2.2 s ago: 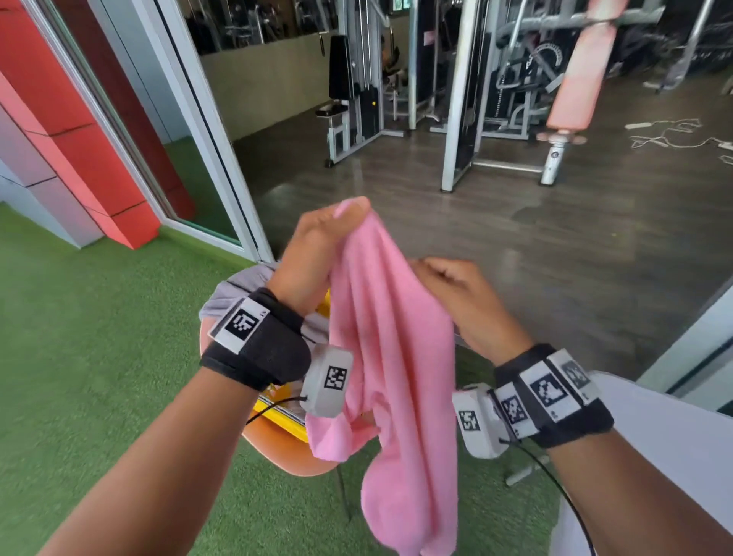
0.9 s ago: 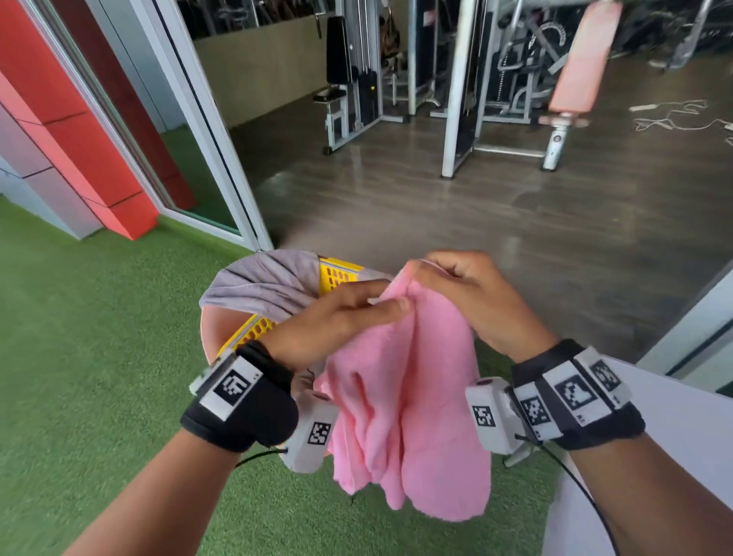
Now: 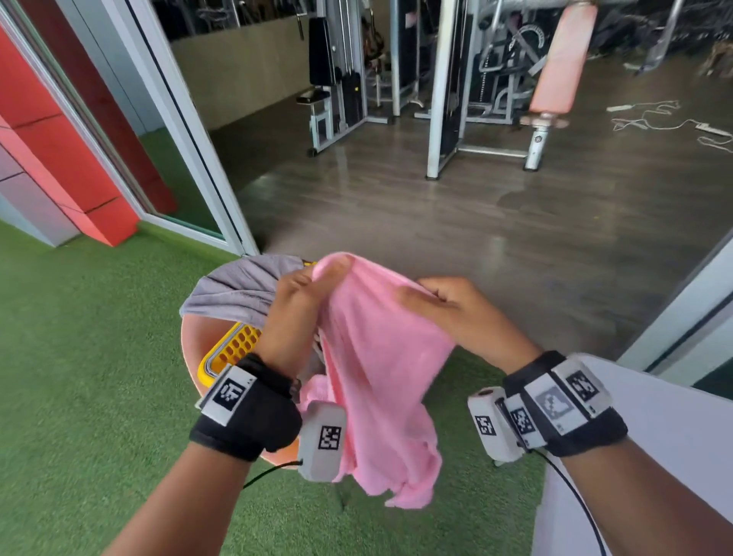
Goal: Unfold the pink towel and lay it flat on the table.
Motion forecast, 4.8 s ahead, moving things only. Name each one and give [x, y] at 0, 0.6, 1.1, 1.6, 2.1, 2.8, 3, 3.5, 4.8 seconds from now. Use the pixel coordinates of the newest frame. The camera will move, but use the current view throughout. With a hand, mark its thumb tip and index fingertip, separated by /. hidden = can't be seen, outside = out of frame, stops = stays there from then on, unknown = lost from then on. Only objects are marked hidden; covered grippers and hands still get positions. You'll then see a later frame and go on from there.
pink towel: [378, 373] [391, 402] [390, 390] [394, 387] [386, 378] [390, 390] [373, 379] [374, 366] [308, 447]
left hand: [356, 264]/[347, 307] [395, 296]/[380, 327] [370, 271]/[379, 299] [376, 279]/[354, 311] [351, 265]/[356, 293] [403, 324]/[398, 317] [354, 294]/[340, 292] [356, 296]/[347, 304] [267, 475]/[272, 489]
right hand: [392, 294]/[427, 314] [397, 295]/[394, 272] [384, 302]/[410, 320] [397, 298]/[408, 315] [396, 310]/[401, 322] [391, 306]/[392, 301] [404, 332]/[398, 329] [412, 332]/[425, 352] [318, 403]/[329, 382]

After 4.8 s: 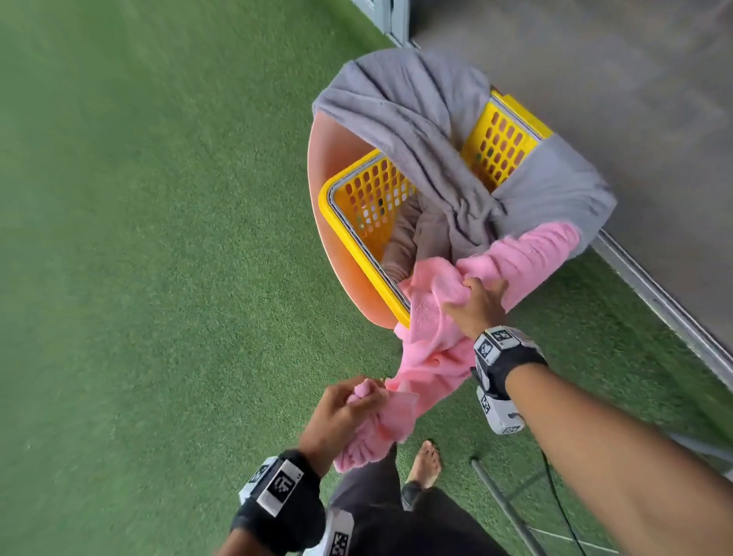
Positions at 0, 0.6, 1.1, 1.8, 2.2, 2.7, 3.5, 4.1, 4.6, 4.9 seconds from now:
pink towel: [426, 361] [472, 342] [597, 410] [563, 436] [528, 471] [613, 378] outside outside outside outside
left hand: [385, 393]/[383, 401] [447, 381]/[447, 388] [542, 474]/[536, 483] [638, 527]/[626, 529] [632, 526]/[622, 524] [675, 441]/[681, 376] outside outside outside outside
right hand: [445, 305]/[465, 285] [526, 337]/[539, 320] outside [703, 510]/[669, 469] [624, 542]/[610, 523] outside outside outside outside outside

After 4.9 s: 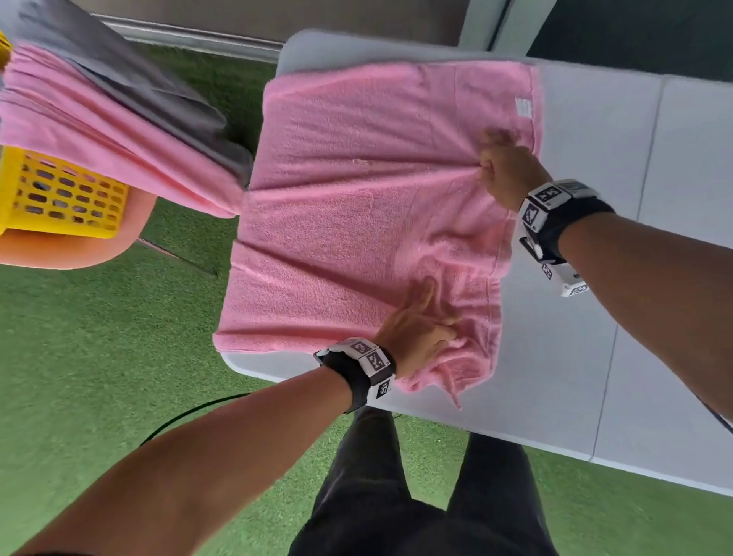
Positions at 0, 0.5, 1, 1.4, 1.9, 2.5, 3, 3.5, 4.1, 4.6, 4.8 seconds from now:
pink towel: [372, 218] [483, 246] [662, 246] [693, 258] [618, 261] [628, 266] [669, 297] [654, 304] [582, 288] [487, 260] [488, 263]
left hand: [448, 344]/[458, 332] outside outside outside [675, 438]/[687, 422] outside outside [731, 547]/[730, 538] [337, 409]/[345, 408] [276, 346]/[287, 336] [277, 350]/[287, 343]
right hand: [490, 166]/[489, 175] outside outside outside outside outside outside outside [460, 440]/[455, 431] [419, 396]/[416, 390] [412, 402]/[412, 401]

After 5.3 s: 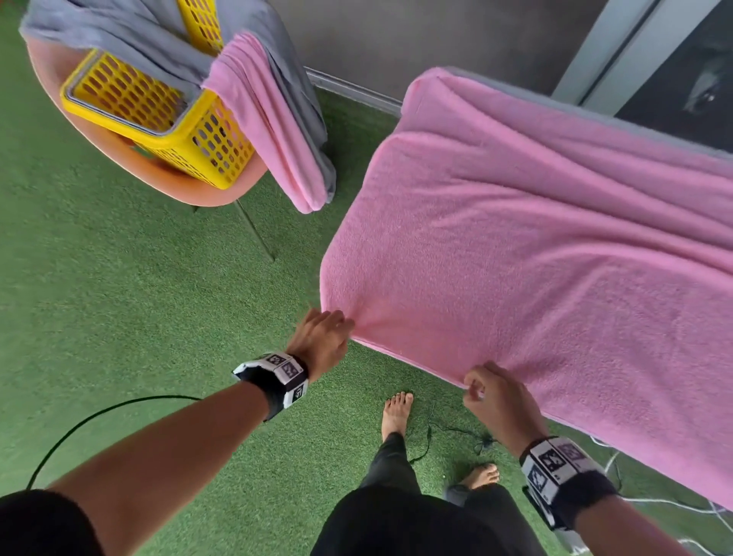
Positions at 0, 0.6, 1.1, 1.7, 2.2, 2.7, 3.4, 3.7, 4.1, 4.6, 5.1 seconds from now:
pink towel: [561, 269] [546, 230] [546, 230] [546, 230] [546, 230] [546, 230] [586, 248] [604, 249] [626, 238] [610, 226] [594, 251]

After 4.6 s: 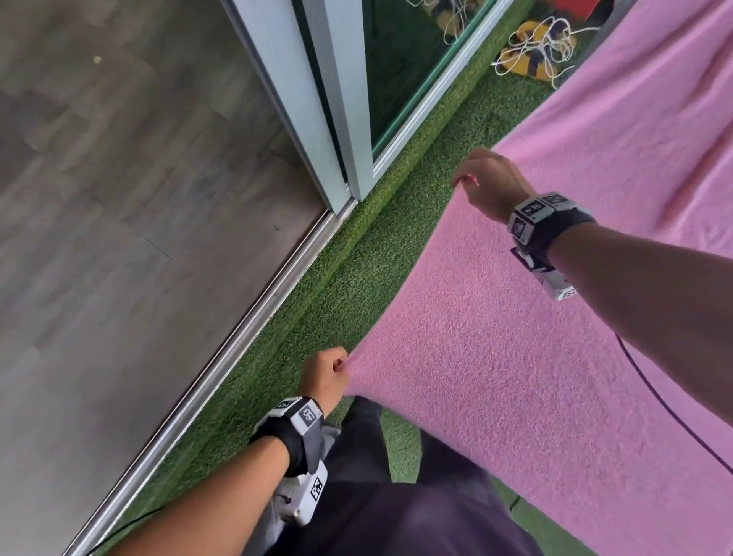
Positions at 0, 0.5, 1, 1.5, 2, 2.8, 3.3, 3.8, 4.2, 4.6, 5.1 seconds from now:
pink towel: [624, 229] [686, 173] stops
left hand: [334, 370]/[340, 376] [336, 411]/[346, 414] unknown
right hand: [466, 172]/[457, 179] [445, 300]/[433, 299] unknown

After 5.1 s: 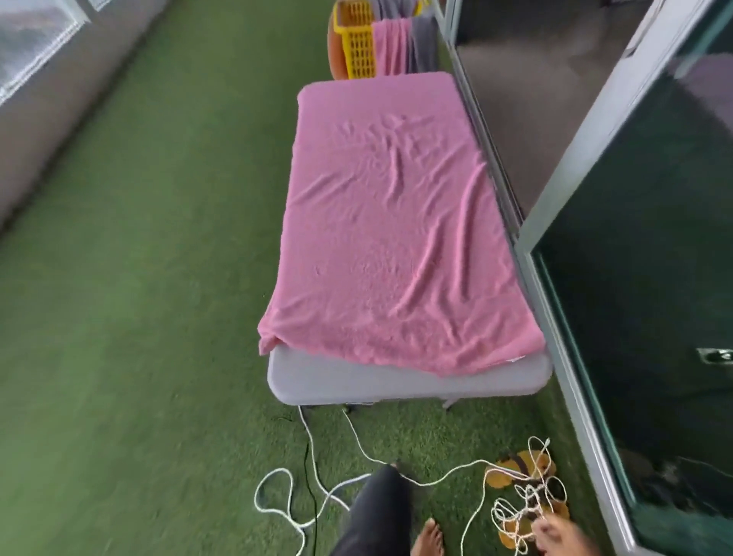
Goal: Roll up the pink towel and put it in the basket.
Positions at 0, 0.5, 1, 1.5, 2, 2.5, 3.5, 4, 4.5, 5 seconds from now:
pink towel: [389, 212] [389, 212] [394, 220] [392, 216] [391, 215] [394, 216] [398, 215] [398, 225] [399, 220] [397, 216]

